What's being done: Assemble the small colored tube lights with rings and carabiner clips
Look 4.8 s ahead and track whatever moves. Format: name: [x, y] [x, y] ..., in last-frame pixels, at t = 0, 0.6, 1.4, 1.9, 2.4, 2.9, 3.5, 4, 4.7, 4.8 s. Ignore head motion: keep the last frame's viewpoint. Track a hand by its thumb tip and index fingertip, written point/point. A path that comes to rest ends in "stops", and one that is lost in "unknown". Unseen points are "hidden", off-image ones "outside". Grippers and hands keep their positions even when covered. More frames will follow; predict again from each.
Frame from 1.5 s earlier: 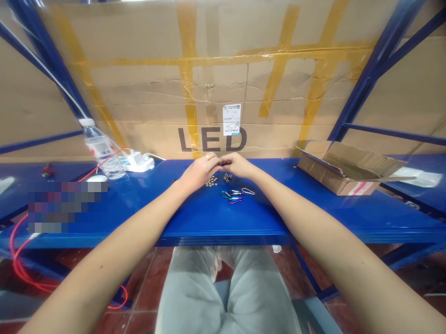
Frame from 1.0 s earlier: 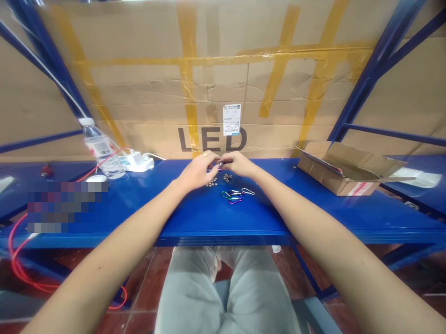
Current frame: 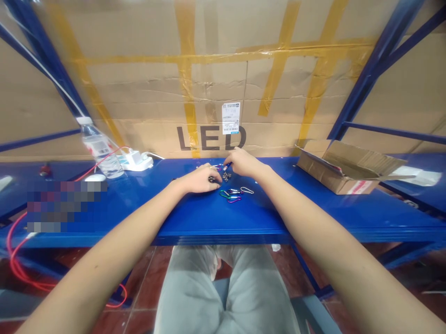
small blue tube light: [226, 167] [226, 166] [224, 162] [221, 163] [223, 162] [226, 154] [227, 177] stops
left hand: [218, 185]/[222, 185] [216, 184]/[219, 186] [216, 163]/[217, 160] [217, 163]/[218, 159] [218, 164]/[220, 160] [209, 165]/[213, 167] [214, 181]/[217, 183] [214, 183]/[214, 183] [219, 173]/[218, 171] [219, 172]/[219, 170]
right hand: [234, 164]/[222, 166] [234, 165]/[222, 168] [225, 166]/[221, 167] [221, 167]/[218, 167] [223, 166]/[217, 165] [220, 163]/[221, 160] [226, 187]/[222, 185] [226, 187]/[219, 187] [224, 184]/[224, 186] [224, 184]/[225, 185]

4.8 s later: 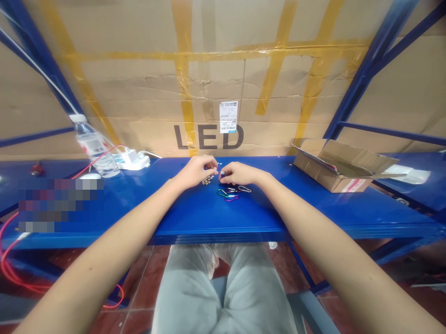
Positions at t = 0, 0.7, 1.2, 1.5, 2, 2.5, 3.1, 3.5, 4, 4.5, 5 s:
left hand: [217, 171]/[216, 169] [226, 178]/[226, 176] [226, 180]/[226, 177] [224, 178]/[225, 175] [219, 174]/[224, 174] [206, 173]/[212, 175] [214, 174]/[213, 178] [213, 176]/[215, 180] [213, 177]/[216, 180] [214, 179]/[214, 181] [215, 172]/[218, 171]

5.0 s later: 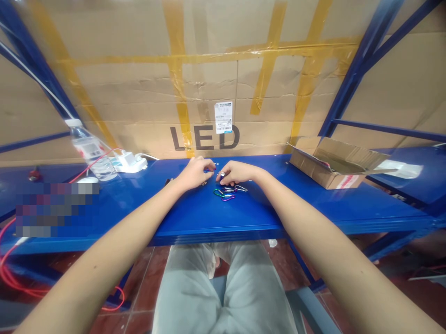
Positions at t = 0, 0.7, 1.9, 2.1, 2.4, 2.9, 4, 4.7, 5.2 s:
small blue tube light: [222, 174] [221, 174] [213, 163] [215, 162] [216, 164] stops
left hand: [211, 173]/[214, 172] [219, 174]/[223, 171] [214, 162]/[215, 162] [216, 166]/[217, 166] [216, 166]/[216, 165] [214, 164]/[214, 171] [216, 167]/[216, 174] [215, 167]/[217, 171] [215, 168]/[217, 169]
right hand: [222, 185]/[217, 183] [221, 184]/[224, 185] [228, 169]/[226, 171] [220, 160]/[219, 161] [220, 162]/[220, 163] [220, 164]/[220, 172] [221, 168]/[225, 173] [222, 171]/[226, 168] [220, 166]/[223, 171]

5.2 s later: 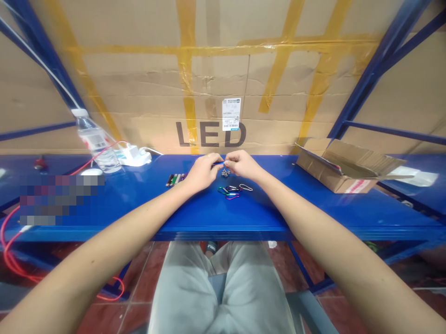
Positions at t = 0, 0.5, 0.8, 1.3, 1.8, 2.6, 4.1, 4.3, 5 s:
right hand: [225, 164]/[228, 169] [226, 162]/[228, 168] [226, 164]/[229, 168] [225, 162]/[230, 165] [226, 165]/[230, 168] [227, 165]/[232, 163] [226, 160]/[235, 161] [225, 159]/[233, 161] [226, 162]/[231, 170]

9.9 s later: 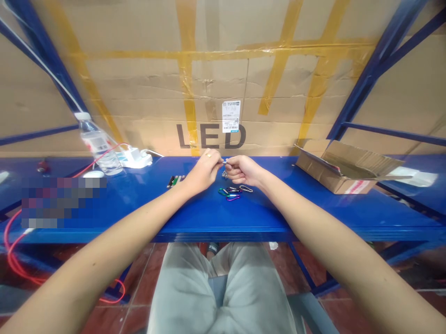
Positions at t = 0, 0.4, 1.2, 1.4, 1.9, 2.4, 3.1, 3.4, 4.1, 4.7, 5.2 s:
small blue tube light: [224, 161] [224, 161] [224, 159] [223, 159] [222, 164] [223, 164] [223, 164] [224, 160] [225, 180] [225, 183] [224, 178]
blue carabiner clip: [234, 190] [234, 190] [234, 190] [234, 190] [234, 190] [234, 190] [234, 190] [234, 190] [234, 186] [234, 186] [229, 180]
left hand: [219, 162]/[220, 167] [220, 163]/[221, 169] [221, 162]/[221, 167] [218, 160]/[222, 156] [221, 167]/[222, 167] [219, 166]/[220, 171] [218, 164]/[220, 172] [220, 160]/[222, 161] [229, 185]/[231, 186] [227, 186]/[231, 188] [224, 181]/[223, 180]
right hand: [225, 165]/[231, 165] [225, 164]/[232, 165] [224, 159]/[231, 165] [223, 157]/[229, 167] [224, 163]/[230, 171] [225, 164]/[231, 167] [225, 165]/[232, 166] [228, 154]/[227, 167] [237, 186]/[239, 188] [240, 188]/[240, 185] [229, 187]/[232, 185]

